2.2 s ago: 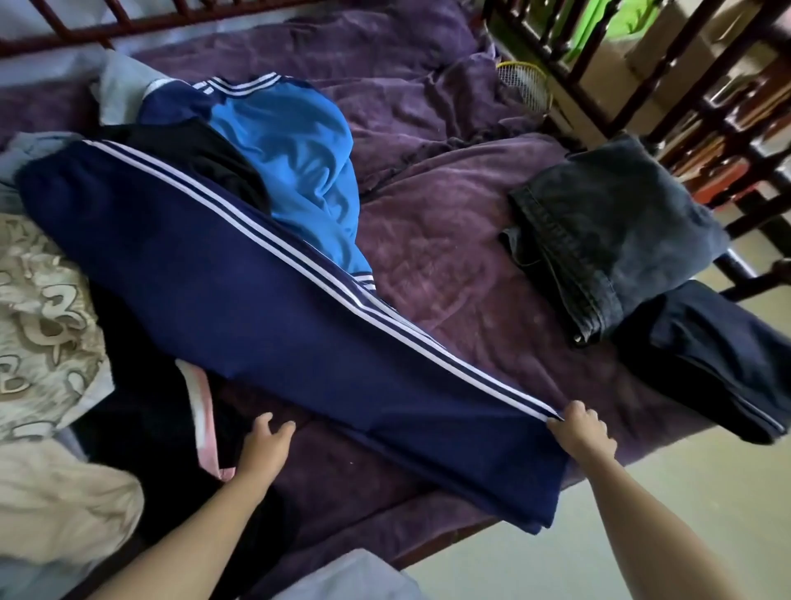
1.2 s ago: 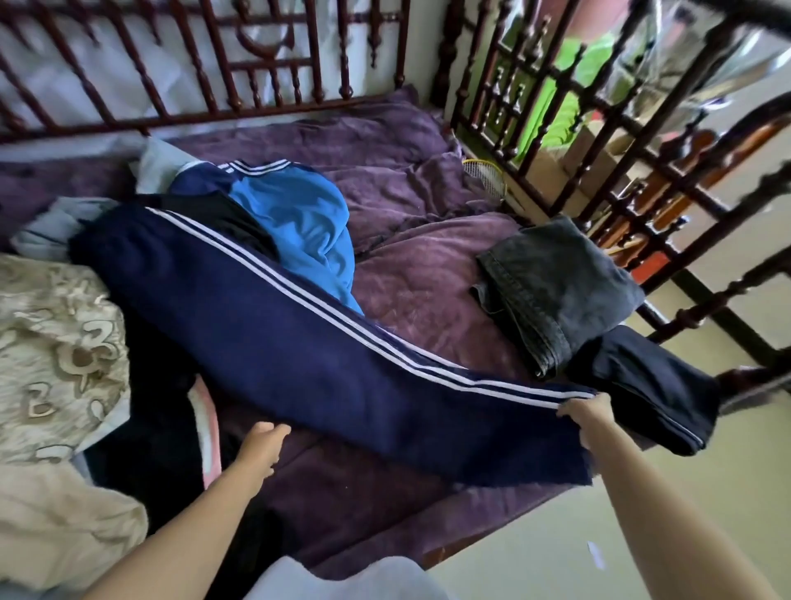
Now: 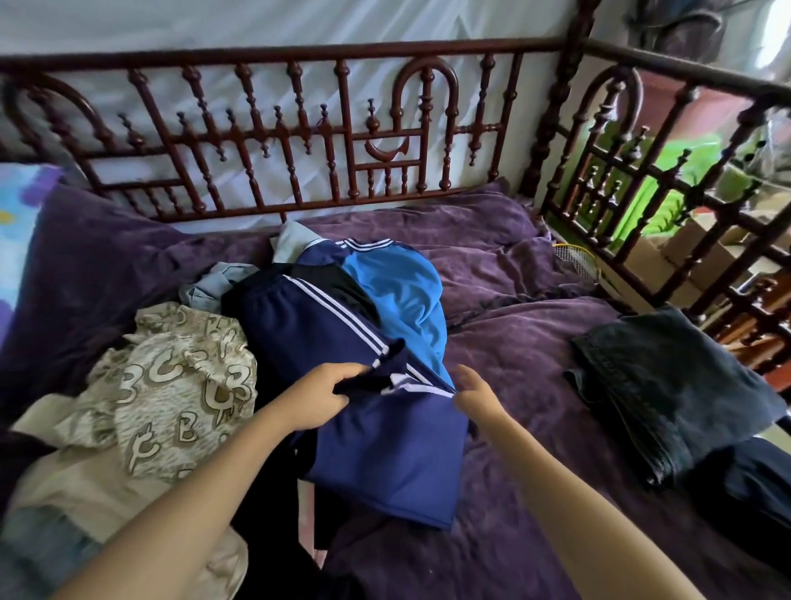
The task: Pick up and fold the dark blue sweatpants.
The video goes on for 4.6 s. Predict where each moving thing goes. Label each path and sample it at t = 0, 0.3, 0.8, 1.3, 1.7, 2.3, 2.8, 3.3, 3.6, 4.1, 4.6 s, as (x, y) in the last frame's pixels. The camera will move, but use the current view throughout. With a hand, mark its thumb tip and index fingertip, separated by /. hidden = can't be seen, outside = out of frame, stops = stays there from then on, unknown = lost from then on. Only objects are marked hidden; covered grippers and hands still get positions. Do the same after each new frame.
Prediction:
dark blue sweatpants with white stripes: (358, 414) (359, 419) (328, 392) (427, 453) (463, 471) (437, 449) (430, 454) (439, 478) (443, 483) (447, 493) (443, 490)
left hand: (339, 400)/(376, 366) (335, 383)/(392, 360) (273, 327)/(309, 293) (339, 409)/(380, 385) (381, 390)/(413, 363) (369, 384)/(355, 373) (474, 539)/(470, 549) (448, 597)/(444, 572) (466, 598)/(449, 580) (455, 574)/(435, 596) (393, 412)/(373, 408)
right hand: (455, 402)/(453, 370) (405, 422)/(407, 414) (416, 424)/(412, 403) (550, 536)/(571, 521) (567, 546)/(576, 528) (498, 479)/(504, 473) (526, 508)/(527, 503) (544, 543)/(565, 520) (571, 575)/(569, 545) (538, 527)/(541, 486) (458, 435)/(465, 413)

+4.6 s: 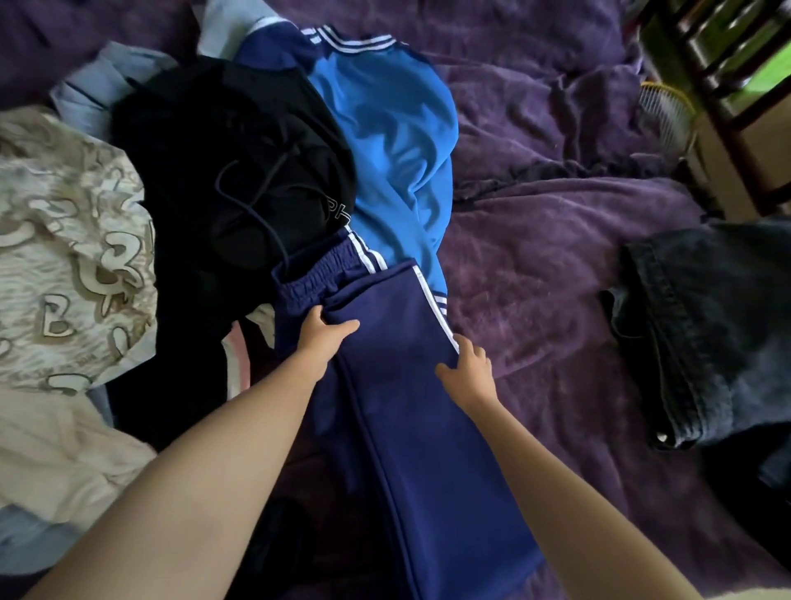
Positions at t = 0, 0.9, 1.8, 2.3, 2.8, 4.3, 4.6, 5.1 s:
dark blue sweatpants with white stripes: (408, 427) (419, 423) (364, 398) (383, 409) (388, 433) (441, 418) (467, 454) (470, 453)
left hand: (358, 322)/(334, 309) (365, 480)/(375, 449) (360, 478)/(344, 448) (342, 398)/(347, 394) (360, 456)/(360, 449) (359, 510)/(378, 480) (387, 527)/(385, 476) (394, 416)/(387, 418)
right hand: (439, 364)/(455, 333) (536, 527)/(550, 527) (466, 368)/(516, 340) (563, 376)/(594, 346) (565, 403)/(597, 370) (541, 465)/(553, 450) (541, 501)/(553, 483) (520, 416)/(521, 408)

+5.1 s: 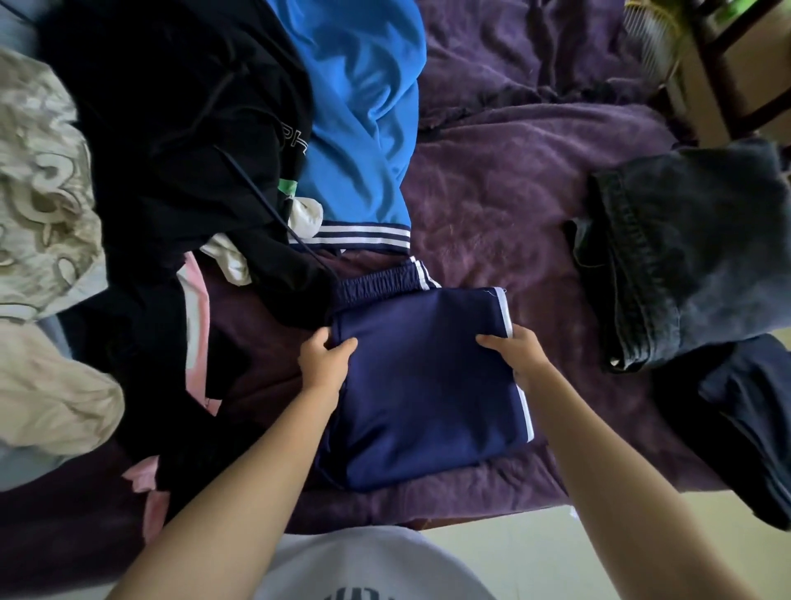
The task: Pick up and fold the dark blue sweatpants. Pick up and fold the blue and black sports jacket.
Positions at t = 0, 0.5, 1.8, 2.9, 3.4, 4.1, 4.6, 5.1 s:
dark blue sweatpants with white stripes: (426, 377) (410, 354) (406, 336) (467, 197) (507, 305) (552, 288) stops
left hand: (352, 344)/(345, 346) (367, 480)/(379, 423) (291, 450)/(317, 408) (454, 119)/(481, 123) (507, 418)/(493, 353) (291, 384)/(259, 344) (75, 367)/(57, 331) (91, 273)/(89, 253)
right hand: (476, 342)/(478, 336) (437, 418)/(440, 381) (459, 414)/(430, 386) (631, 134)/(585, 108) (631, 375)/(600, 348) (446, 343)/(433, 319) (309, 307)/(313, 290) (341, 207)/(355, 178)

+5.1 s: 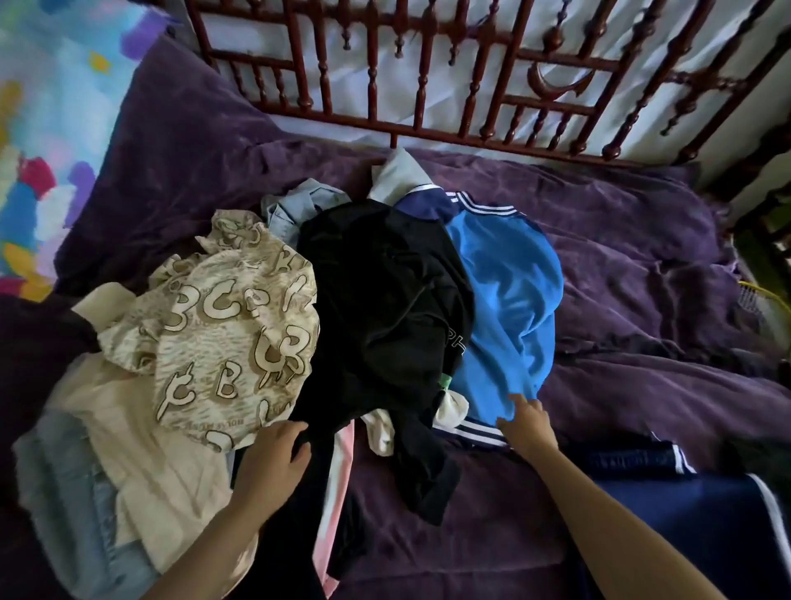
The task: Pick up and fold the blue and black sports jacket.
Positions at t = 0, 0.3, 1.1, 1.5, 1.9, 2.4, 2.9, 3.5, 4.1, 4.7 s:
blue and dark zip-up sports jacket: (507, 303) (509, 304) (490, 357) (668, 518) (683, 563) (520, 533) (513, 504) (620, 591) outside (611, 587)
left hand: (306, 436)/(305, 414) (321, 416)/(321, 400) (392, 450)/(385, 415) outside/(549, 462) outside/(596, 581) (434, 540)/(445, 538) (374, 489)/(384, 497) (449, 514)/(454, 513) (479, 535)/(486, 546) (418, 531)/(431, 540)
right hand: (499, 421)/(510, 395) (499, 387)/(531, 355) (526, 424)/(530, 423) unknown

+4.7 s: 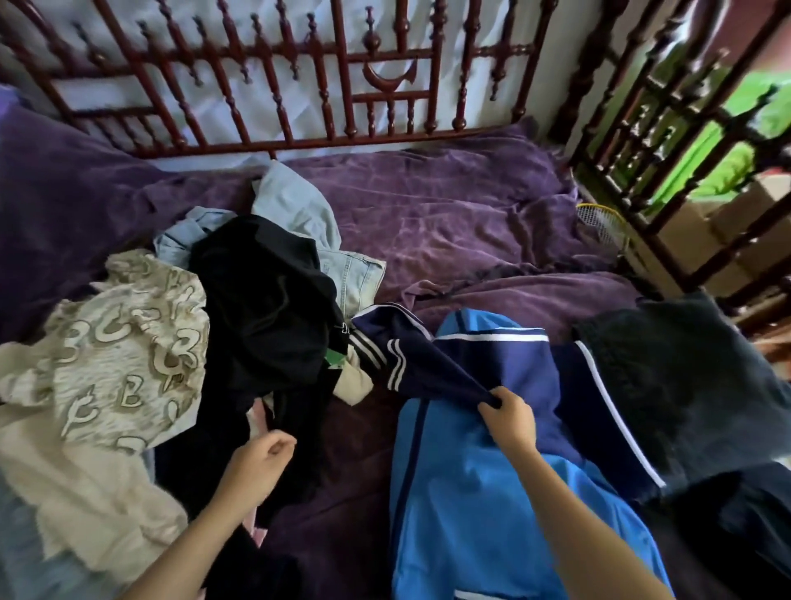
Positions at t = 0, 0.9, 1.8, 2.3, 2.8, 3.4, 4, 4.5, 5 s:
blue and dark zip-up sports jacket: (488, 458) (505, 469) (500, 499) (530, 528) hidden outside (338, 537) (377, 534) (436, 530)
left hand: (293, 446)/(301, 448) (313, 449)/(324, 456) (343, 468)/(349, 481) (357, 399)/(368, 406) (331, 369)/(334, 196) (393, 436)/(394, 437) (275, 386)/(279, 339) (318, 426)/(298, 317) (305, 411)/(305, 415)
right hand: (484, 406)/(487, 398) (545, 410)/(539, 411) (554, 490)/(559, 462) (613, 276)/(622, 274) unknown

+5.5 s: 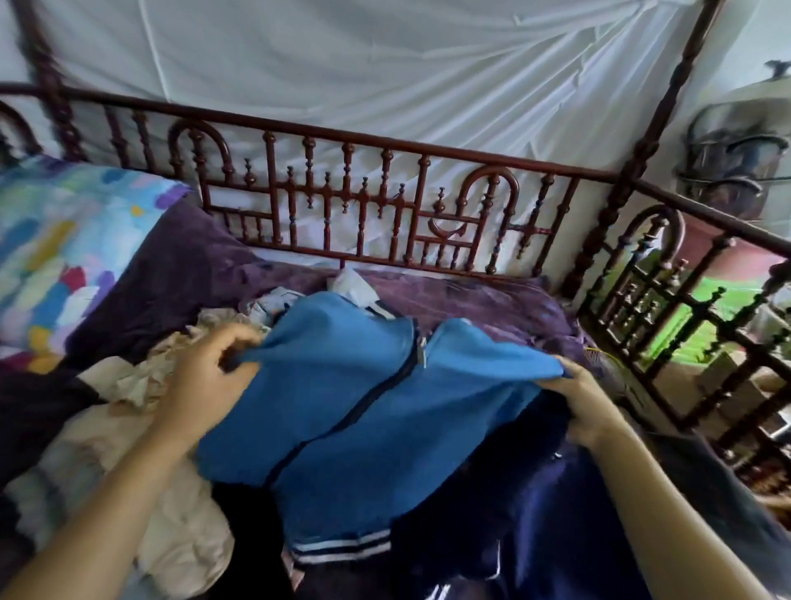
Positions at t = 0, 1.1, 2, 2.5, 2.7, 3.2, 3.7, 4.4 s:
blue and dark zip-up sports jacket: (389, 427) (339, 558) (329, 401) (309, 269) (314, 359) (341, 489) (360, 497) (366, 518)
left hand: (262, 363)/(268, 352) outside (153, 250)/(142, 259) outside (129, 129)/(90, 106) (214, 447)/(232, 441) (319, 426)/(317, 436) (340, 494)/(324, 489)
right hand: (522, 390)/(519, 373) outside (471, 280)/(485, 272) (599, 32)/outside (489, 219)/(510, 165) (418, 382)/(405, 354) (442, 363)/(438, 356) (441, 351)/(454, 342)

